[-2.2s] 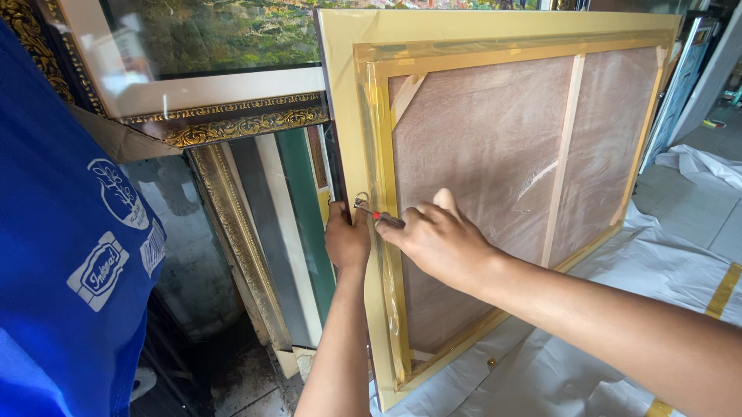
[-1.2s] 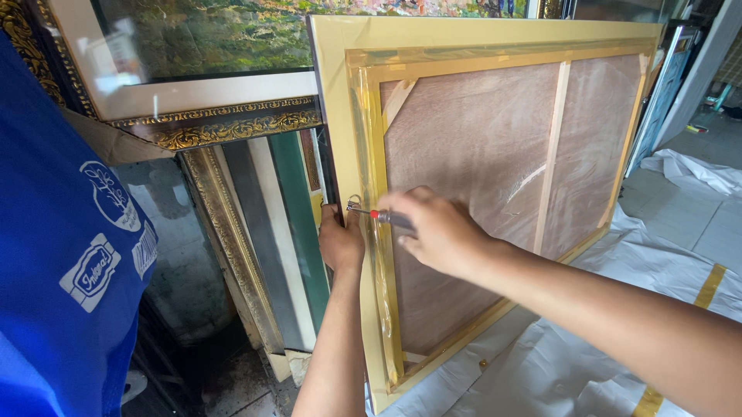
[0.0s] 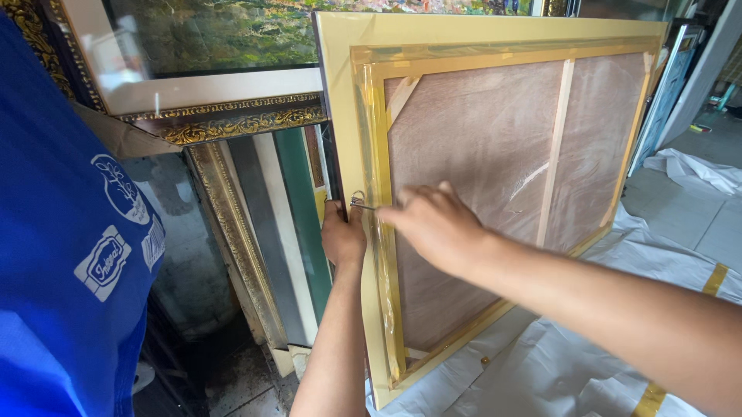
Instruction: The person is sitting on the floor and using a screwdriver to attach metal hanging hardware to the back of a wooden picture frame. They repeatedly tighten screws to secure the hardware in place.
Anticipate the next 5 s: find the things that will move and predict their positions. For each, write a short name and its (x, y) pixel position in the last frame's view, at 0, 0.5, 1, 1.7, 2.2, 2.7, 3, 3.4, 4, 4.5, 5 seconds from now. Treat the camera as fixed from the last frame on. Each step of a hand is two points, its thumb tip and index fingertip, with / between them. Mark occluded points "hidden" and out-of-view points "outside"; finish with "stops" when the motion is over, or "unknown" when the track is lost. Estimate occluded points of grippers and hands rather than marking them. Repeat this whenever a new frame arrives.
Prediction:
screwdriver with dark translucent handle: (392, 212) (398, 271) (434, 338) outside (471, 409) (462, 391) (499, 317) (494, 313) (452, 280) (415, 236) (411, 236)
screwdriver shaft with red collar: (368, 207) outside outside outside outside (490, 373) (505, 313) (462, 264) (463, 252) (407, 221) (397, 222)
left hand: (356, 210)/(346, 207) (371, 212)/(353, 209) outside (435, 357)/(438, 341) outside (445, 352)/(420, 386) (466, 276)/(481, 301) (420, 233)/(436, 243) (438, 237)/(457, 252) (366, 201)/(356, 195) (361, 208)/(358, 201)
right hand: (400, 222)/(374, 212) (396, 268)/(396, 261) outside outside outside (450, 363)/(449, 366) (474, 301)/(471, 304) (498, 327)/(500, 311) (458, 270)/(453, 274) (424, 250)/(417, 226) (419, 249)/(406, 228)

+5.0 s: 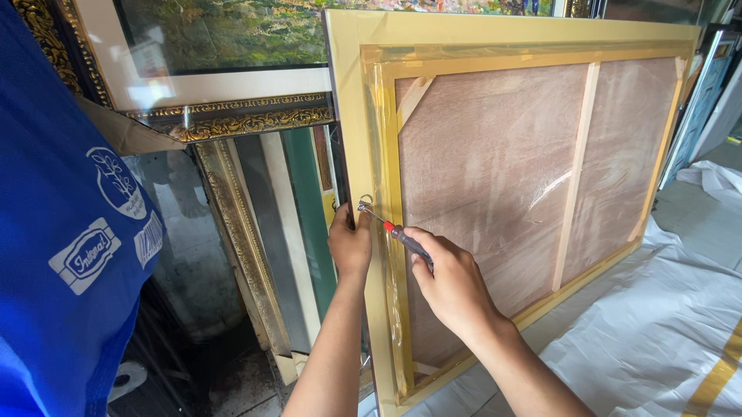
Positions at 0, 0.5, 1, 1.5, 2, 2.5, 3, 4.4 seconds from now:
screwdriver with dark translucent handle: (409, 242) (407, 244) (407, 244) (392, 225) (397, 215) (405, 217) (380, 210) (395, 218)
screwdriver shaft with red collar: (385, 224) (380, 228) (379, 229) (372, 220) (375, 215) (373, 215) (364, 209) (373, 216)
right hand: (417, 255)/(405, 233) (416, 256)/(402, 237) (416, 259)/(402, 234) (402, 236)/(386, 232) (411, 223)/(395, 209) (406, 242)/(409, 196) (372, 203)/(373, 192) (387, 239)/(390, 197)

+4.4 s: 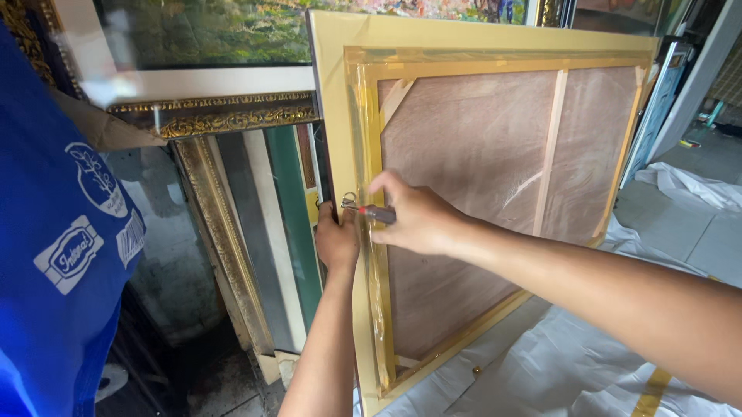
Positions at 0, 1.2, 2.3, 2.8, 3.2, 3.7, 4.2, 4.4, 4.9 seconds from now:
screwdriver with dark translucent handle: (378, 213) (389, 211) outside outside outside outside outside (551, 327) (401, 198)
screwdriver shaft with red collar: (359, 210) (372, 208) outside outside outside outside outside (566, 290) (392, 171)
metal ring hanger: hidden hidden hidden outside outside outside outside (524, 307) (378, 203)
left hand: (346, 209)/(335, 203) (347, 208)/(339, 203) outside outside outside outside (523, 369)/(515, 368) (495, 285)/(490, 278) (377, 210)/(379, 226)
right hand: (371, 233)/(374, 192) (391, 207)/(390, 214) outside outside outside outside outside (529, 307)/(528, 299) (379, 206)/(381, 199)

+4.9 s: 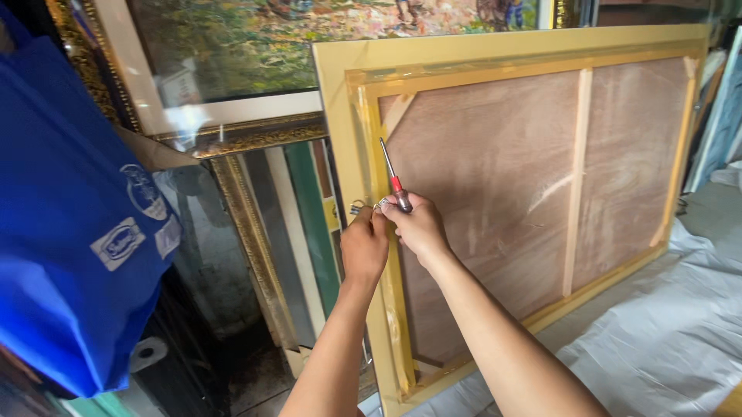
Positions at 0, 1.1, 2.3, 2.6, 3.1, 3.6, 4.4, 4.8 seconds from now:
screwdriver with dark translucent handle: (402, 199) (402, 193) (373, 196) (371, 196) stops
screwdriver shaft with red collar: (393, 176) (393, 172) (353, 182) (349, 187) stops
metal ring hanger: (381, 205) (385, 200) (360, 206) stops
left hand: (379, 211)/(382, 225) (360, 200)/(351, 208) (356, 220)/(359, 214) (356, 215)/(357, 216) (360, 215)/(355, 223) (363, 214)/(353, 223) (363, 212)/(356, 219) (327, 226)/(330, 229)
right hand: (381, 207)/(385, 201) (385, 199)/(388, 198) (365, 204)/(365, 192) stops

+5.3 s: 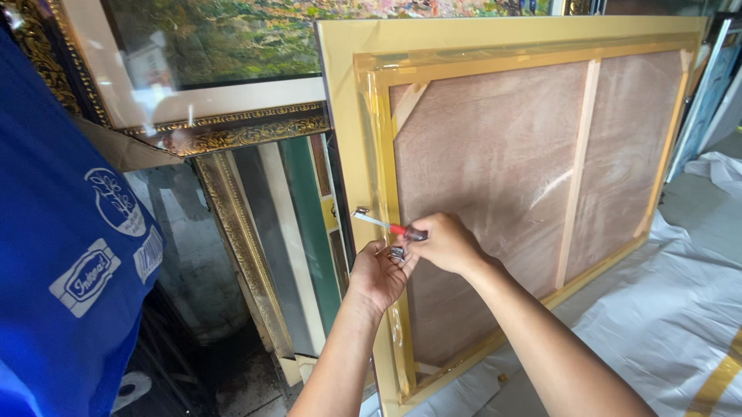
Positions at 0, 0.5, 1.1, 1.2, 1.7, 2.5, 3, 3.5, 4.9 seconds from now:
screwdriver with dark translucent handle: (412, 233) (442, 245) (440, 234) (435, 232) (438, 227) (429, 232) (423, 230) (423, 228) (431, 249)
screwdriver shaft with red collar: (388, 226) (420, 234) (419, 222) (414, 220) (427, 203) (418, 209) (412, 205) (414, 203) (404, 238)
metal ring hanger: (397, 253) (423, 252) (421, 254) (416, 248) (405, 237) (398, 234) (396, 233) (397, 231) (402, 245)
left hand: (383, 243)/(399, 238) (423, 253)/(433, 236) (421, 255)/(418, 231) (415, 250)/(412, 228) (403, 239)/(401, 224) (395, 234)/(403, 237) (392, 236)/(400, 228) (394, 239)/(401, 232) (410, 249)/(416, 246)
right hand: (405, 245)/(411, 245) (440, 250)/(441, 252) (427, 251)/(440, 254) (427, 244)/(436, 249) (420, 236)/(415, 227) (414, 240)/(409, 232) (406, 233)/(403, 228) (409, 231)/(406, 225) (427, 248)/(424, 245)

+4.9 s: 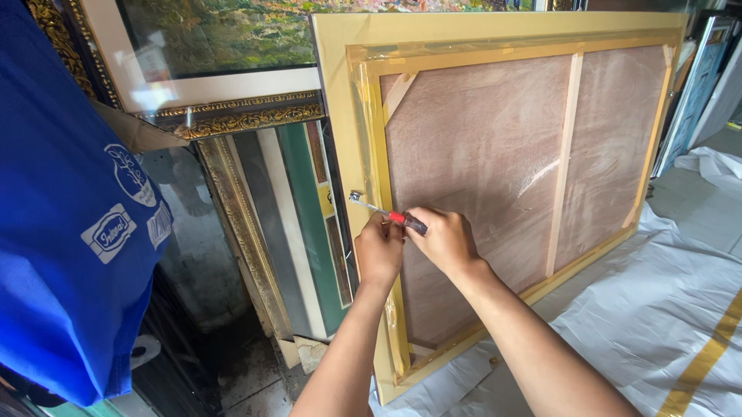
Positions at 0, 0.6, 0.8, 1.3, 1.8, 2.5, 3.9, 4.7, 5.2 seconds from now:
screwdriver with dark translucent handle: (412, 224) (420, 218) (422, 214) (418, 210) (423, 209) (449, 245) (437, 247) (425, 240) (417, 235)
screwdriver shaft with red collar: (387, 213) (399, 199) (406, 195) (408, 192) (413, 188) (416, 227) (407, 229) (391, 224) (389, 222)
metal ring hanger: (386, 221) (400, 218) (401, 216) (393, 217) (396, 214) (378, 217) (379, 216) (363, 213) (361, 213)
left hand: (393, 225)/(399, 222) (393, 221)/(399, 216) (396, 222)/(403, 216) (391, 223)/(397, 217) (389, 222)/(395, 216) (374, 224)/(379, 218) (372, 224)/(378, 219) (358, 222)/(364, 218) (355, 222)/(362, 219)
right hand: (408, 222)/(405, 220) (406, 221)/(410, 219) (411, 215)/(416, 221) (403, 214)/(406, 217) (406, 218)/(407, 212) (449, 256)/(443, 234) (436, 264)/(455, 237) (429, 260)/(441, 229) (434, 249)/(421, 226)

